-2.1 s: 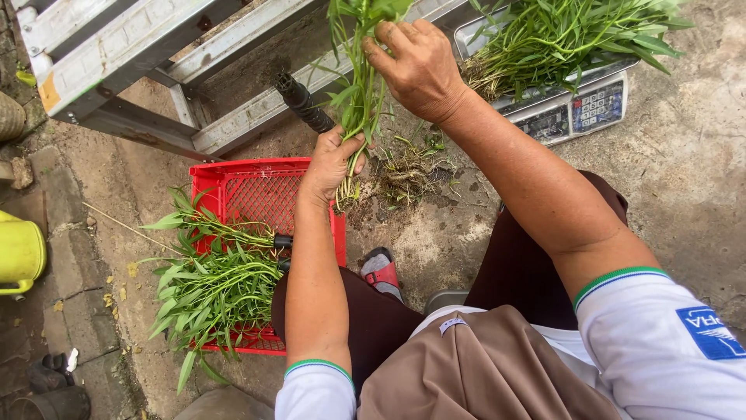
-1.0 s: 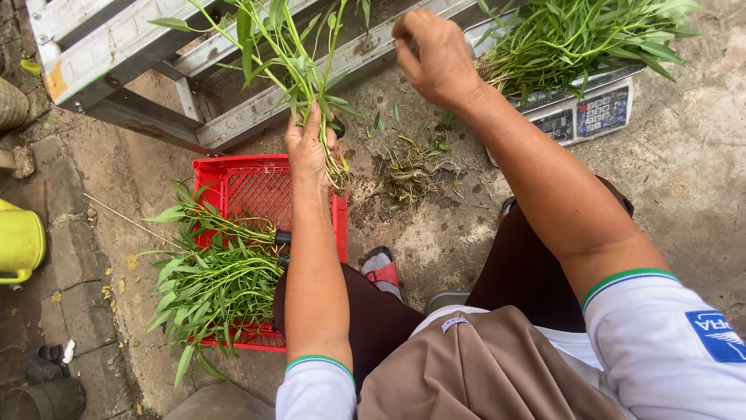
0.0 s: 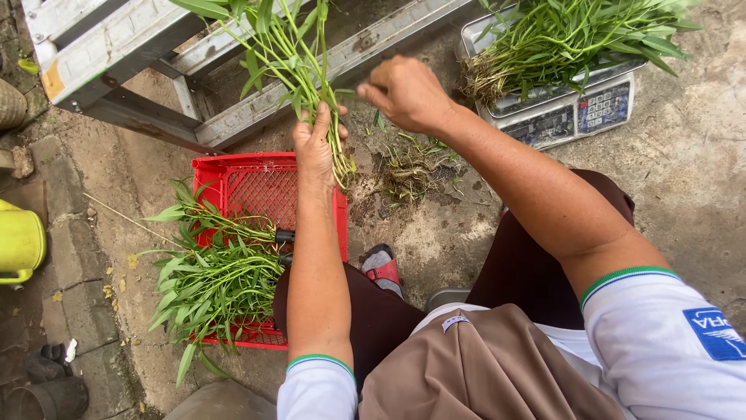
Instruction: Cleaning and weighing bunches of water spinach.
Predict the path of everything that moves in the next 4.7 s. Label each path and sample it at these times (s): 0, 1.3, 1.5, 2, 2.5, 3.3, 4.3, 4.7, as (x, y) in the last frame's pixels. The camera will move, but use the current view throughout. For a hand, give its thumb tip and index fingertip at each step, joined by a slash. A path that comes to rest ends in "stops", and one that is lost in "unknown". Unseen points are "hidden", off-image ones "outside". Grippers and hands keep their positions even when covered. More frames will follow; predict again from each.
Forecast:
water spinach bunch: (301, 68) (351, 64) (353, 64) (309, 70) (336, 68) (303, 76) (200, 138) (213, 82)
single water spinach stem: hidden hidden hidden hidden hidden (375, 72) (390, 116) (385, 183)
left hand: (322, 104)/(329, 103) (381, 114)/(386, 107) (379, 113)/(385, 111) (354, 105)/(353, 88) (364, 109)/(372, 105) (357, 113)/(344, 88) (271, 132)/(244, 128) (297, 119)/(268, 102)
right hand: (359, 94)/(383, 101) (393, 66)/(380, 48) (389, 79)/(375, 64) (383, 86)/(388, 84) (362, 97)/(367, 92) (374, 81)/(371, 84) (391, 111)/(396, 118) (412, 109)/(381, 86)

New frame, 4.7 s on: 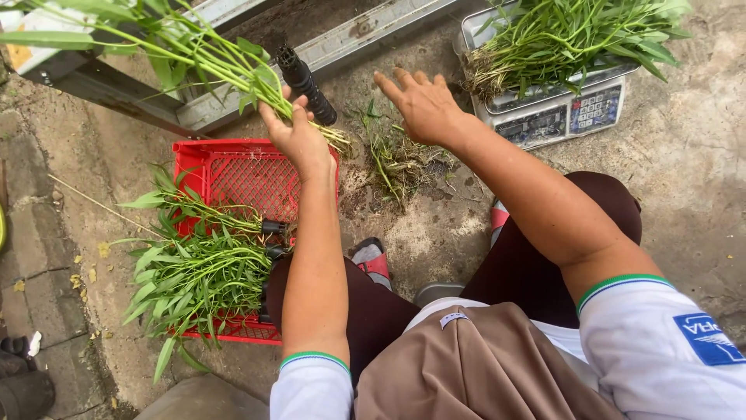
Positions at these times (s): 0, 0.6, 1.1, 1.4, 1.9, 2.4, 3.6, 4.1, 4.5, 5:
water spinach bunch: (210, 61) (294, 52) (297, 59) (306, 51) outside (611, 1) (576, 39) (560, 46) (550, 51) (550, 51)
left hand: (298, 104)/(269, 86) (368, 111)/(353, 83) (371, 113)/(360, 85) (376, 117)/(366, 87) (390, 111)/(374, 88) (383, 116)/(374, 101) (386, 109)/(377, 96) (382, 102)/(373, 92) (380, 106)/(371, 98) (394, 144)/(390, 141)
right hand: (418, 99)/(387, 74) (384, 103)/(383, 100) (370, 132)/(364, 121) (369, 142)/(358, 124) (458, 20)/(453, 10) outside/(574, 2) (545, 30)/(549, 50) unknown

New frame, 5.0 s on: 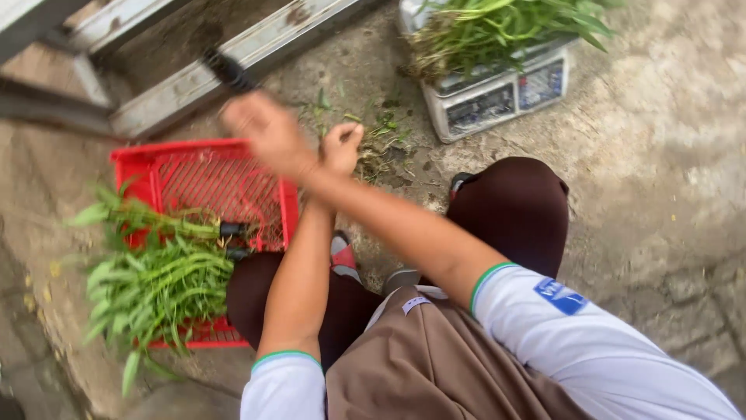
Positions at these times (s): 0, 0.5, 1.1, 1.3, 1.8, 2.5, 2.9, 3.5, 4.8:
water spinach bunch: (157, 219) (157, 219) (157, 219) (157, 219) (165, 213) (190, 158) (205, 167) (208, 173) (195, 178)
black plastic net pot: (232, 230) (232, 230) (261, 236) (252, 239) (247, 188) (286, 137) (287, 136) (291, 136) (267, 145)
left hand: (362, 129)/(358, 126) (237, 150)/(243, 149) (263, 233)/(268, 235) (258, 228)/(248, 246) (244, 195)/(233, 190) (256, 123)/(267, 118) (255, 133)/(267, 123) (258, 139)/(266, 128) (243, 144)/(252, 134)
right hand: (240, 109)/(237, 110) (338, 95)/(341, 102) (344, 148)/(348, 149) (345, 149)/(348, 150) (300, 166)/(302, 152) (319, 154)/(279, 125) (307, 157)/(293, 104) (324, 144)/(307, 115) (315, 180)/(292, 137)

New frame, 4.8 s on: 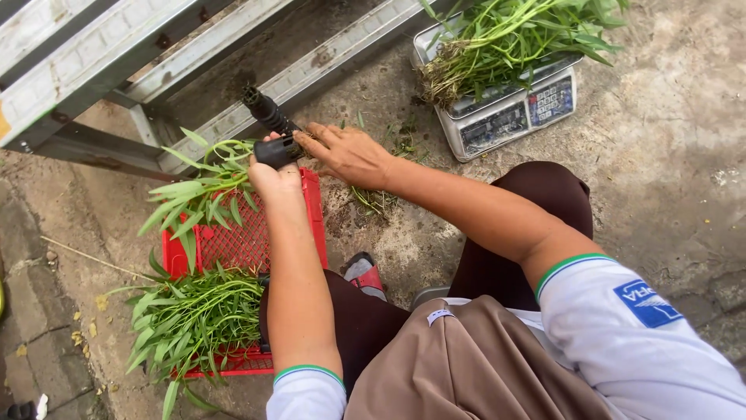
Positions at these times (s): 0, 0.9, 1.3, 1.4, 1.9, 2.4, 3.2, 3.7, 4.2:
water spinach bunch: (212, 184) (206, 138) (212, 98) (208, 97) (217, 166) (218, 122) (163, 133) (133, 189) (127, 156)
black plastic net pot: (277, 152) (291, 143) (286, 145) (286, 144) (290, 140) (279, 138) (311, 133) (282, 80) (255, 80)
left hand: (256, 149)/(264, 140) (256, 136)/(273, 124) (247, 120)/(266, 122) (246, 120)/(264, 120) (263, 138)/(273, 125) (246, 124)/(262, 121) (235, 128)/(248, 124) (196, 168)/(207, 162) (205, 144)/(215, 135)
right hand: (320, 169)/(299, 129) (323, 140)/(334, 148) (329, 144)/(345, 153) (324, 144)/(336, 156) (331, 134)/(314, 114) (328, 146)/(341, 158) (319, 137)/(323, 126) (282, 98)/(281, 66) (268, 99)/(243, 61)

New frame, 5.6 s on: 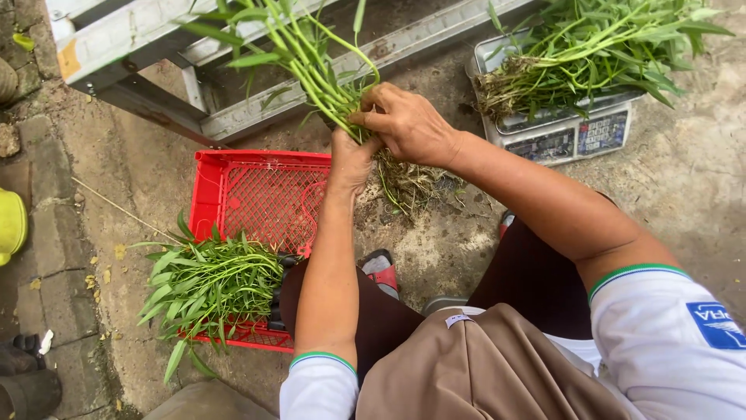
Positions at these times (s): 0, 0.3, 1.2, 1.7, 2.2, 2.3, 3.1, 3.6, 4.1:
water spinach bunch: (309, 68) (331, 67) (292, 69) (271, 79) (270, 84) (272, 80) (314, 67) (324, 71) (401, 47)
left hand: (384, 127)/(373, 105) (380, 142)/(383, 106) (363, 113)/(368, 92) (344, 109)/(353, 102) (336, 111)/(340, 103) (344, 112)/(346, 109) (366, 111)/(373, 100) (379, 116)/(376, 112) (393, 120)/(394, 99)
right hand: (373, 126)/(359, 116) (388, 131)/(383, 123) (380, 120)/(384, 118) (396, 150)/(400, 152) (406, 140)/(407, 131) (392, 145)/(392, 130) (386, 124)/(380, 131) (384, 139)/(382, 111) (399, 114)/(401, 85)

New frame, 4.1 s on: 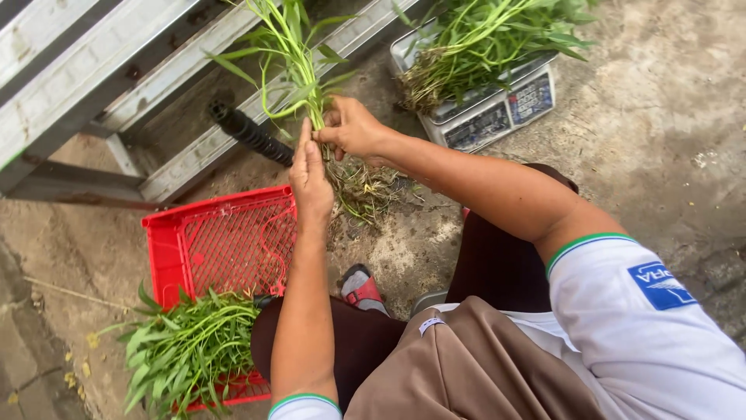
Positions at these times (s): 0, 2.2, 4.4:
water spinach bunch: (297, 68) hidden (461, 57)
left hand: (310, 143)/(308, 120) (298, 138)/(308, 127) (295, 136)/(303, 128)

